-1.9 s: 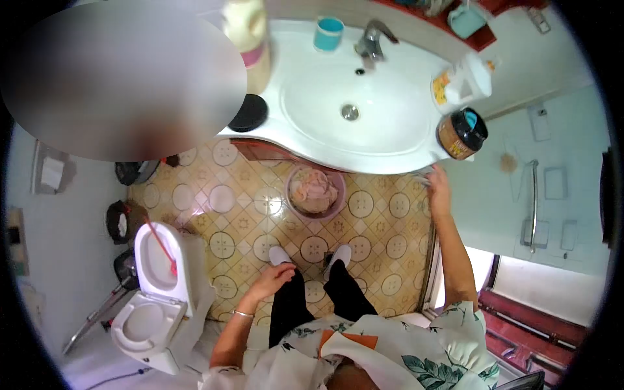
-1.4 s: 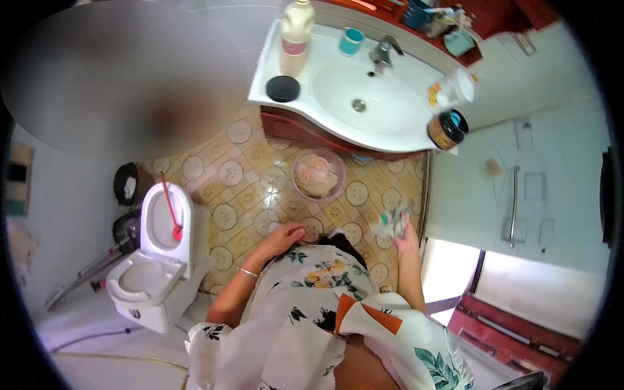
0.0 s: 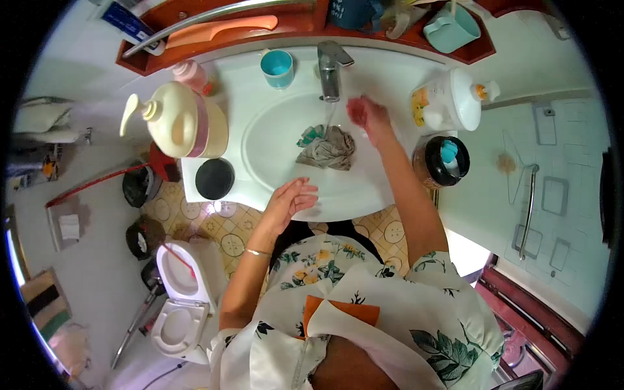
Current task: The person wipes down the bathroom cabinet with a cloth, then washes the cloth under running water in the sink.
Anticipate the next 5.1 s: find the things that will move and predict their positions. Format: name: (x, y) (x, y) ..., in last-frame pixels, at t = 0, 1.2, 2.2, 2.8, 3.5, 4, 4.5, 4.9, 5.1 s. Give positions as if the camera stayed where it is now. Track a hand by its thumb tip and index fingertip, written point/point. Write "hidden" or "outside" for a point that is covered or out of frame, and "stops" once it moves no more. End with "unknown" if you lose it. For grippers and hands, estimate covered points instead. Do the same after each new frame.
grey and green patterned cloth: (328, 148) (323, 129) (323, 138) (291, 137) (298, 142) (311, 151) (309, 160) (331, 130) (316, 127)
left hand: (299, 183)/(308, 182) (297, 130)/(298, 133) (284, 145)/(283, 144) (288, 125)/(301, 123) (280, 130)/(283, 125) (304, 144)/(304, 148) (304, 148)/(305, 149) (292, 130)/(290, 130) (290, 128)/(295, 133)
right hand: (361, 99)/(351, 103) (339, 128)/(345, 122) (349, 141)/(354, 133) (283, 133)/(291, 131) (269, 158)/(275, 145) (321, 132)/(324, 131) (321, 137)/(322, 133) (364, 128)/(375, 117) (307, 140)/(315, 131)

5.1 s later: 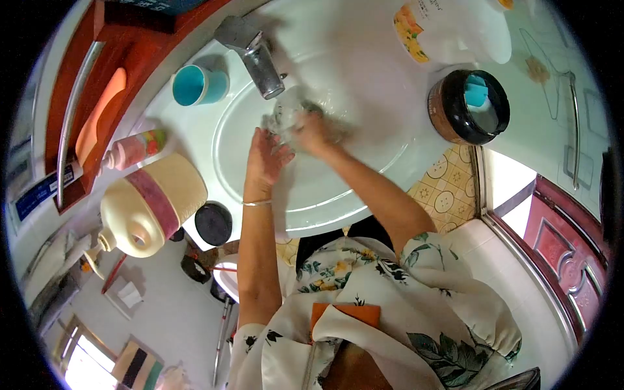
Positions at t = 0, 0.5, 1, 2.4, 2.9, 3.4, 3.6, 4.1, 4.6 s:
grey and green patterned cloth: (291, 112) (283, 151) (270, 140) (290, 161) (294, 128) (291, 129) (299, 136) (303, 123) (308, 114)
left hand: (260, 132)/(272, 129) (269, 135)/(281, 130) (251, 139)/(269, 132) (272, 152)/(287, 147) (269, 138)/(272, 136) (272, 136)/(282, 131) (280, 131)/(290, 129) (258, 150)/(245, 137) (263, 147)/(267, 147)
right hand: (289, 130)/(294, 113) (269, 126)/(279, 123) (262, 172)/(265, 168) (297, 128)/(299, 125) (313, 119)/(319, 101) (255, 162)/(262, 159) (305, 110)/(308, 103) (326, 103)/(334, 95) (316, 111)/(320, 104)

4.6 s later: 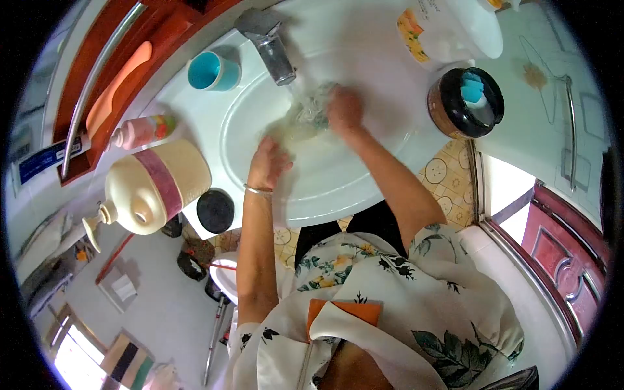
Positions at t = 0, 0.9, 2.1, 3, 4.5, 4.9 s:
grey and green patterned cloth: (314, 109) (287, 157) (280, 168) (313, 125) (279, 145) (304, 136)
left hand: (270, 137)/(272, 139) (276, 143)/(284, 136) (266, 155)/(279, 150) (272, 137)/(286, 137) (264, 143)/(268, 125) (280, 130)/(290, 125)
right hand: (321, 107)/(326, 101) (302, 113)/(306, 114) (313, 121)/(315, 115) (335, 105)/(345, 90) (246, 184)/(254, 175) (303, 105)/(308, 109)

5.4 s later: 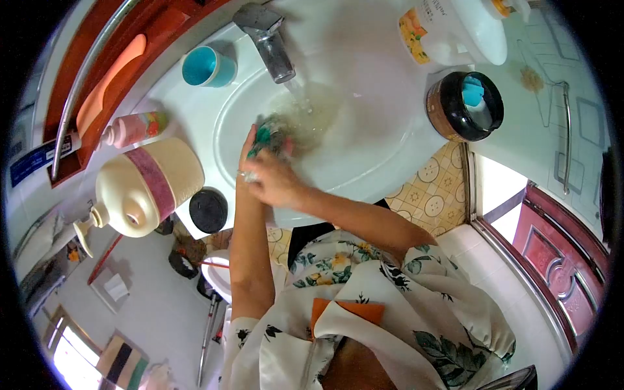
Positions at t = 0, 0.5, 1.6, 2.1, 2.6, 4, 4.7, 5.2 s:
grey and green patterned cloth: (267, 139) (293, 124) (301, 127) (271, 162) (287, 156) (275, 185) (294, 161) (292, 127)
left hand: (256, 130)/(273, 125) (275, 136)/(283, 129) (276, 131)/(283, 127) (255, 137)/(274, 132) (260, 122)/(281, 120) (274, 147)/(280, 136) (271, 129)/(289, 122) (261, 130)/(284, 133)
right hand: (251, 177)/(251, 164) (311, 99)/(314, 95) (323, 104)/(325, 96) (244, 209)/(244, 195) (267, 108)/(278, 113) (255, 175)/(261, 159) (273, 131)/(277, 125) (258, 163)/(267, 157)

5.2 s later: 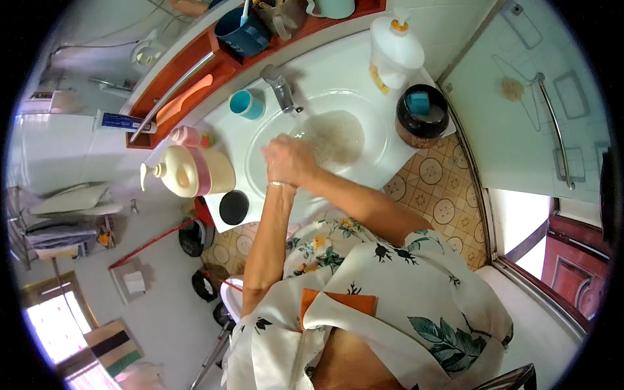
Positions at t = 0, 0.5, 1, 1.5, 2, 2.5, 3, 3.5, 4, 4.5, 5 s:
grey and green patterned cloth: (295, 143) (297, 127) (307, 131) (307, 132) (307, 134) (303, 131) (303, 131) (316, 139) (295, 128) (308, 138) (299, 131)
left hand: (274, 142)/(288, 145) (275, 128)/(286, 127) (293, 112)/(306, 113) (294, 125)/(305, 120) (294, 115)/(301, 111) (294, 116)/(300, 112) (291, 117)/(303, 113) (307, 124)/(316, 126) (289, 121)/(304, 123) (296, 120)/(310, 123) (291, 122)/(307, 124)
right hand: (266, 153)/(274, 154) (307, 116)/(299, 121) (309, 117)/(313, 117) (282, 129)/(286, 127) (312, 138)/(308, 133) (295, 128)/(295, 128) (311, 109)/(307, 113) (310, 119)/(315, 125) (290, 134)/(292, 126) (299, 116)/(302, 117) (298, 117)/(301, 117)

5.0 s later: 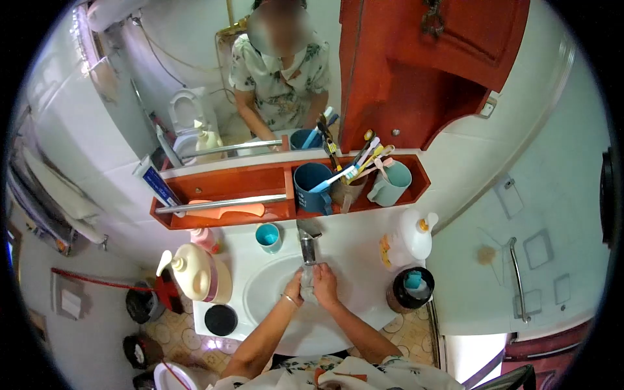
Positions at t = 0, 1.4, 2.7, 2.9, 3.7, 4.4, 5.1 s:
grey and green patterned cloth: (307, 279) (301, 306) (315, 276) (295, 282) (305, 277) (315, 286) (305, 295)
left hand: (302, 268)/(313, 273) (307, 290)/(311, 297) (302, 262)/(314, 265) (296, 263)/(309, 266) (297, 262)/(307, 263) (295, 287)/(291, 284) (301, 284)/(307, 282)
right hand: (313, 270)/(314, 269) (307, 349)/(310, 345) (322, 266)/(319, 266) (298, 280)/(299, 277) (315, 263)/(314, 265) (329, 285)/(332, 275) (310, 280)/(311, 283)

